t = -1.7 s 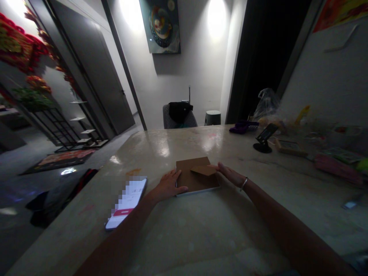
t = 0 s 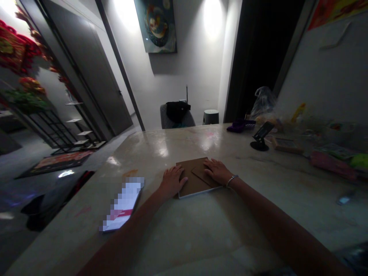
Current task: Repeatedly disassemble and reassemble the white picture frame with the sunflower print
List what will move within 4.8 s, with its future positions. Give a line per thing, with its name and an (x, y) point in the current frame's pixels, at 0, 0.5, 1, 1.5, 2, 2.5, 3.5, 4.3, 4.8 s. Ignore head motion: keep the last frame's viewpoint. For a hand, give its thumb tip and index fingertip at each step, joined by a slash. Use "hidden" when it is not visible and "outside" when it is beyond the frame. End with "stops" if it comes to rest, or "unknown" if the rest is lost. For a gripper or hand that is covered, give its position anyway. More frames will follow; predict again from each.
brown backing board with stand: (196, 176) (196, 176) (196, 176) (196, 176) (196, 176) (195, 169) (194, 177) stops
left hand: (187, 178)/(185, 171) (184, 176)/(182, 169) (180, 176)/(178, 168) (181, 177)/(179, 170) (180, 176)/(178, 170) (176, 171)/(178, 165) (178, 175)/(178, 168) (179, 178)/(177, 160) (180, 176)/(175, 182)
right hand: (205, 171)/(203, 164) (208, 167)/(205, 161) (212, 170)/(208, 163) (213, 172)/(208, 163) (202, 183)/(200, 173) (204, 173)/(201, 169) (204, 174)/(201, 163) (211, 170)/(207, 156) (202, 183)/(198, 172)

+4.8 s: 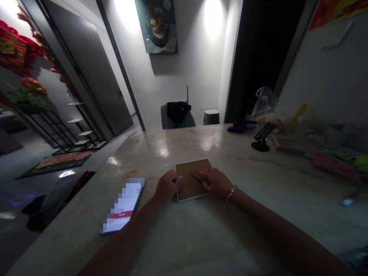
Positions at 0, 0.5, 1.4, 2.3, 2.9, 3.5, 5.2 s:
white picture frame: (196, 180) (192, 164) (196, 179) (196, 181) (196, 181) (196, 178) (191, 181)
brown backing board with stand: (195, 179) (196, 163) hidden hidden hidden hidden (191, 179)
left hand: (181, 177)/(176, 183) (181, 175)/(181, 169) (177, 183)/(182, 175) (173, 169)/(177, 182) (171, 168)/(175, 180) (179, 175)/(179, 170) (173, 169)/(179, 169)
right hand: (203, 185)/(199, 174) (205, 170)/(202, 164) (209, 186)/(208, 190) (214, 162)/(213, 180) (214, 160)/(212, 175) (210, 166)/(209, 166) (200, 188)/(197, 173)

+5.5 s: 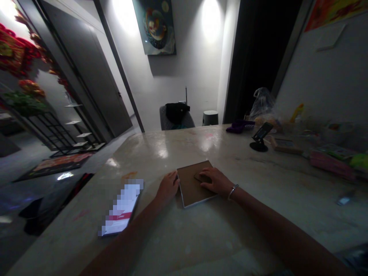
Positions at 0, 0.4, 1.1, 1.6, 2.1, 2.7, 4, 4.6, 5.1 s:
white picture frame: (198, 183) (198, 183) (197, 179) (195, 191) (196, 193) (196, 193) (192, 177) (192, 174) (194, 169)
brown backing board with stand: (198, 182) (198, 182) (197, 177) (195, 190) (196, 192) (196, 192) (192, 175) (192, 171) (194, 166)
left hand: (178, 179)/(181, 172) (179, 179)/(181, 171) (181, 178)/(179, 171) (174, 171)/(179, 171) (174, 172)/(179, 172) (175, 172)/(178, 171) (175, 173)/(180, 170) (173, 172)/(179, 169) (176, 175)/(181, 171)
right hand: (202, 185)/(199, 175) (203, 183)/(201, 175) (212, 163)/(212, 159) (208, 165)/(205, 165) (209, 167)/(206, 163) (209, 167)/(206, 162) (208, 167)/(203, 166) (207, 168)/(203, 163) (210, 166)/(207, 160)

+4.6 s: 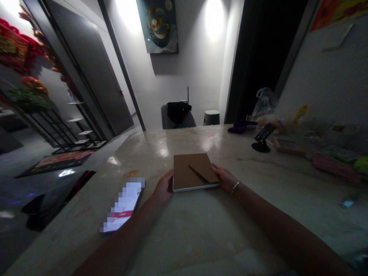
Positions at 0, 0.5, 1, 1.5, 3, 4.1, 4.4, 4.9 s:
brown backing board with stand: (194, 170) (197, 166) (197, 166) (196, 168) (195, 169) (199, 159) (208, 153) (205, 162)
sunflower print: hidden hidden hidden hidden hidden (192, 172) (195, 171) (186, 177)
left hand: (176, 171)/(181, 169) (179, 174)/(183, 170) (180, 174)/(183, 170) stops
right hand: (210, 168)/(206, 163) (213, 166)/(210, 160) (213, 165)/(211, 160) (203, 176)/(203, 166) (206, 174)/(201, 170) (211, 167)/(206, 163) (216, 162)/(212, 158) (206, 170)/(206, 164)

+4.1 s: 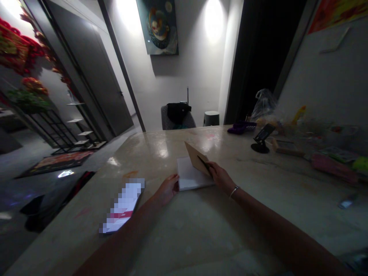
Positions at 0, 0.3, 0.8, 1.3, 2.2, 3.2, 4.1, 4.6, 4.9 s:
brown backing board with stand: (198, 159) (208, 154) (204, 162) (200, 160) (215, 151) (223, 155) stops
sunflower print: (191, 172) (195, 171) (186, 178) (192, 172) (192, 172) (193, 173) (192, 173) (195, 172) (197, 170)
left hand: (182, 177)/(185, 175) (182, 177)/(185, 174) (181, 176)/(183, 175) (182, 177)/(184, 173) (178, 178)/(180, 171) (179, 179)/(182, 171) (178, 177)/(176, 168) (179, 174)/(179, 167) (184, 176)/(180, 168)
right hand: (210, 167)/(206, 163) (216, 162)/(212, 159) (206, 170)/(206, 165) (211, 163)/(204, 164) (233, 157)/(231, 154) (204, 181)/(203, 172) (204, 183)/(202, 175) (200, 187)/(197, 175) (195, 193)/(192, 177)

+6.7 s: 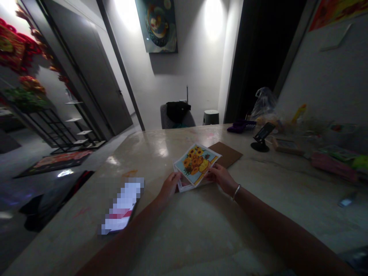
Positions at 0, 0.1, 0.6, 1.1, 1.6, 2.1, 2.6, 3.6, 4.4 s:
sunflower print: (197, 164) (196, 166) (196, 168) (195, 168) (194, 171) (194, 172) (193, 174) (197, 174) (196, 174)
left hand: (182, 174)/(183, 176) (182, 174)/(183, 174) (183, 177)/(182, 172) (182, 180)/(181, 171) (182, 176)/(181, 168) (176, 182)/(177, 170) (174, 183)/(178, 175) (181, 180)/(183, 176) (181, 180)/(182, 175)
right hand: (208, 167)/(209, 167) (206, 170)/(206, 168) (202, 176)/(199, 175) (213, 161)/(210, 165) (211, 170)/(210, 164) (210, 172)/(208, 170) (211, 173)/(208, 172) (224, 162)/(230, 158) (231, 155)/(238, 151)

